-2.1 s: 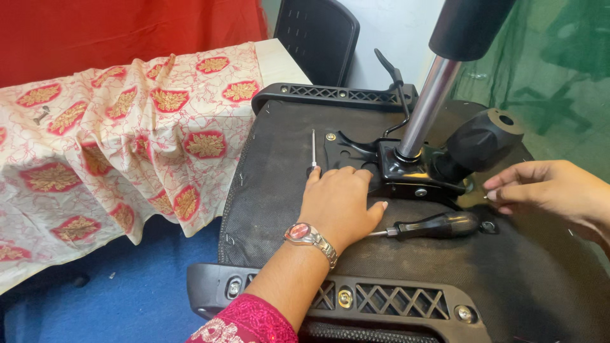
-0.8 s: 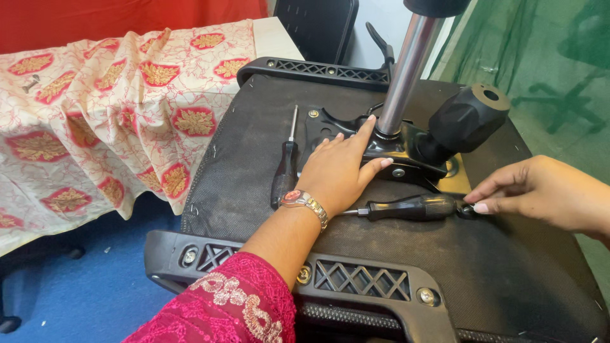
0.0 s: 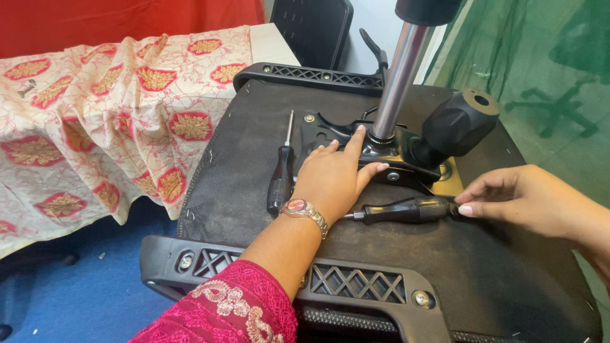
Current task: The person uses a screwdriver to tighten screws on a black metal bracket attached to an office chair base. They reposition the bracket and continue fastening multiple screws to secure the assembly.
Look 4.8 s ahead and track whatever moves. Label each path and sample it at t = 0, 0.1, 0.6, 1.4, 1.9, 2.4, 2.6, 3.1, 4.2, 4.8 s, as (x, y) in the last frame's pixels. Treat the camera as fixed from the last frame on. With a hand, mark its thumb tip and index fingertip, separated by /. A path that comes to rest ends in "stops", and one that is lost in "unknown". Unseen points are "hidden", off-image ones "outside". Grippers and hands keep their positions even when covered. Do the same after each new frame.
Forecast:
silver screw: (457, 209) (460, 204) (462, 164) (463, 164) (463, 163) (460, 206) (457, 210) (456, 210) (452, 206) (448, 210)
left hand: (384, 166)/(359, 126) (385, 166)/(359, 126) (386, 177)/(355, 126) (388, 176)/(354, 120) (389, 177)/(357, 123) (390, 177)/(357, 123) (389, 177)/(356, 124) (389, 177)/(356, 124) (366, 160)/(339, 130) (285, 156)/(267, 146)
right hand: (465, 209)/(467, 203) (467, 201)/(466, 198) (455, 173)/(459, 159) (438, 159)/(454, 160) (472, 162)/(463, 156) (471, 203)/(461, 200) (467, 213)/(460, 205) (453, 213)/(457, 205) (446, 196)/(461, 213) (447, 195)/(483, 209)

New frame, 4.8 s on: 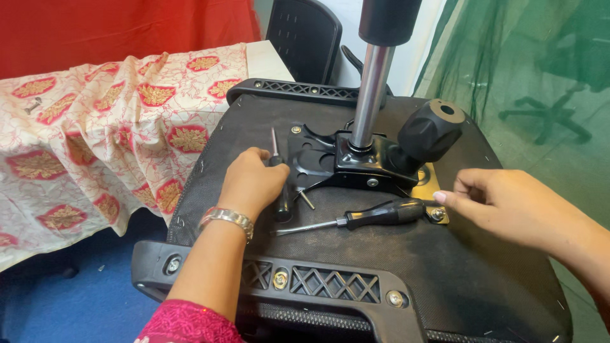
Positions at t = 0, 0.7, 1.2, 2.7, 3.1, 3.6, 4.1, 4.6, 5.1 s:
black-handled Phillips screwdriver: (278, 171) (406, 156) (552, 129) (596, 146) (580, 149) (568, 144) (572, 141) (541, 147) (556, 140)
left hand: (282, 164)/(265, 155) (394, 173)/(387, 196) (423, 231)/(416, 207) (427, 223)/(418, 219) (428, 223)/(417, 219) (428, 222)/(418, 216) (369, 157)/(342, 156) (370, 125)/(344, 103) (370, 126)/(354, 111)
right hand: (441, 201)/(477, 215) (447, 159)/(427, 136) (566, 91)/(546, 101) (529, 115)/(529, 122) (492, 136)/(511, 122) (471, 164)/(501, 116) (478, 174)/(493, 119) (470, 177)/(487, 137) (475, 172)/(484, 130)

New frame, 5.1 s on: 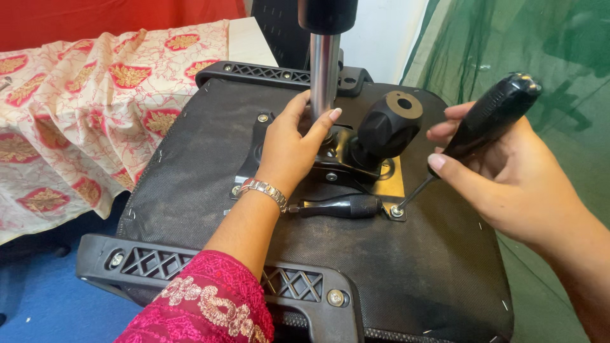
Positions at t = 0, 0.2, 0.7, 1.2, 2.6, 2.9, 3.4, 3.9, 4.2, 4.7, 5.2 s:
black-handled Phillips screwdriver: (465, 141) (460, 141) (465, 142) (466, 139) (451, 139) (465, 141) (458, 138) (466, 142) stops
right hand: (437, 166)/(450, 121) (432, 165)/(454, 129) (438, 159)/(463, 118) (438, 157)/(459, 118) (428, 159)/(443, 116) (437, 156)/(446, 112) (433, 158)/(455, 122) (436, 159)/(452, 123) (437, 154)/(457, 129) (432, 161)/(440, 119) (436, 165)/(456, 136)

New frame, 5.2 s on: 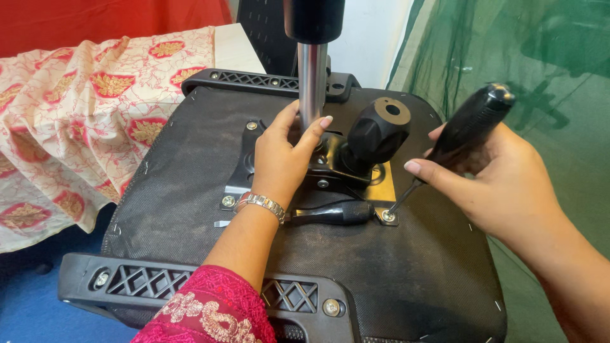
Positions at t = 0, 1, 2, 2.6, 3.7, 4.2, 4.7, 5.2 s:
black-handled Phillips screwdriver: (451, 147) (448, 143) (445, 147) (443, 143) (438, 145) (441, 145) (448, 149) (453, 143)
right hand: (426, 171)/(444, 142) (424, 162)/(435, 127) (423, 170)/(428, 124) (427, 166)/(442, 129) (420, 166)/(437, 127) (426, 168)/(440, 134) (429, 171)/(435, 137) (437, 157)/(454, 132)

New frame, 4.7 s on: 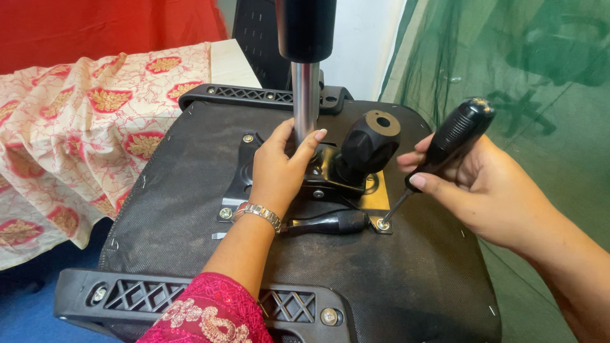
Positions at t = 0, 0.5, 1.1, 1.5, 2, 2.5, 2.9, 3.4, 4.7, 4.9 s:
black-handled Phillips screwdriver: (437, 158) (441, 152) (432, 159) (445, 157) (425, 157) (442, 169) (433, 156) (437, 158) (454, 156) (456, 155)
left hand: (322, 135)/(308, 122) (321, 134)/(307, 123) (320, 133)/(307, 121) (320, 133)/(307, 123) (319, 134)/(307, 123) (319, 132)/(307, 121) (318, 133)/(306, 122) (318, 134)/(305, 123) (313, 133)/(299, 124) (312, 142)/(286, 123)
right hand: (419, 180)/(424, 147) (426, 167)/(442, 142) (408, 177)/(427, 155) (424, 174)/(435, 149) (402, 181)/(417, 151) (417, 194)/(417, 161) (409, 175)/(423, 157) (420, 183)/(420, 155) (429, 169)/(447, 150) (430, 168)/(441, 147)

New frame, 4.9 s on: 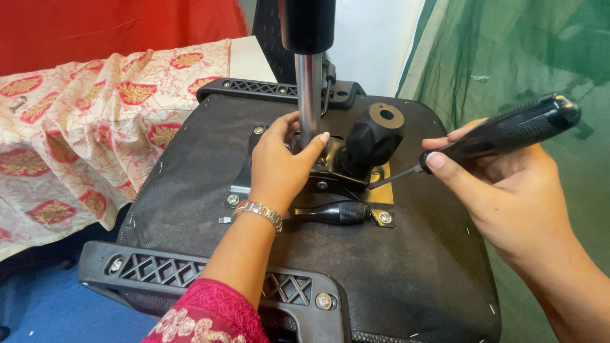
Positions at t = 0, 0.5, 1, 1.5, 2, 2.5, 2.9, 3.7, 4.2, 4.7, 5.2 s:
black-handled Phillips screwdriver: (467, 148) (423, 162) (398, 169) (373, 176) (362, 153) (333, 136) (315, 117) (301, 117) (291, 119) stops
silver screw: hidden (259, 195) (269, 191) (361, 211) (376, 183) (428, 144) hidden hidden hidden hidden hidden
left hand: (324, 134)/(300, 115) (252, 174)/(249, 163) (265, 186)/(262, 180) (349, 199)/(352, 193) (364, 171)/(365, 169) (371, 153)/(329, 135) (354, 126)/(311, 123) (328, 112)/(301, 103) (318, 119)/(296, 111) stops
right hand: (439, 160)/(451, 140) (429, 156)/(423, 146) (424, 160)/(421, 149) (383, 173)/(378, 158) (384, 168)/(379, 171) (440, 136)/(432, 132) (403, 134)/(401, 129) (399, 146)/(399, 141) (396, 149)/(395, 143) (392, 149)/(386, 138) (390, 156)/(383, 154)

